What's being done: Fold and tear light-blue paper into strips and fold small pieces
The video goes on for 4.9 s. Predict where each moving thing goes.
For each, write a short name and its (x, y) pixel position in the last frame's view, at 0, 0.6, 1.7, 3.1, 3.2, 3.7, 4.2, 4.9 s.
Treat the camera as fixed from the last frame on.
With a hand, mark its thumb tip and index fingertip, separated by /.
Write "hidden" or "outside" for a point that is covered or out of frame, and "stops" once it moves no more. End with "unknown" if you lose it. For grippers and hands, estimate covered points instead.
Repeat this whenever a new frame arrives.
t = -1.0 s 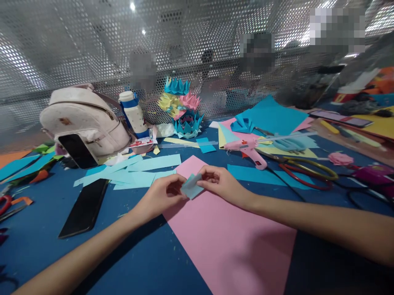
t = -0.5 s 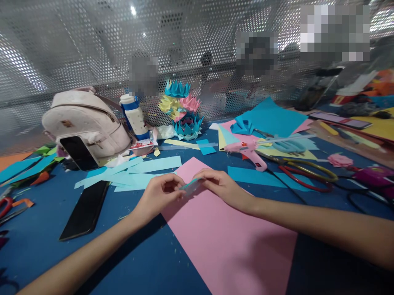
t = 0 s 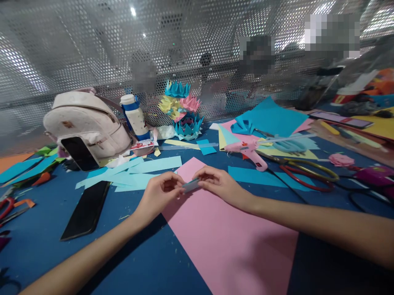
small folded light-blue paper piece: (191, 186) (189, 182) (196, 170) stops
light-blue rectangular paper strip: (164, 163) (164, 163) (169, 166) (190, 190) (189, 190) (186, 183) (188, 179) (187, 177)
left hand: (185, 190)/(185, 185) (185, 187)/(188, 185) (162, 167)/(161, 161) (190, 186)/(192, 175) (189, 186)/(191, 175) (186, 182)/(188, 170) (185, 178)/(190, 176) (185, 180)/(192, 182)
right hand: (198, 183)/(194, 180) (198, 179)/(198, 179) (210, 173)/(204, 173) (197, 182)/(204, 186) (196, 184)/(199, 179) (196, 184)/(199, 177) (197, 180)/(201, 174) (197, 180)/(201, 173)

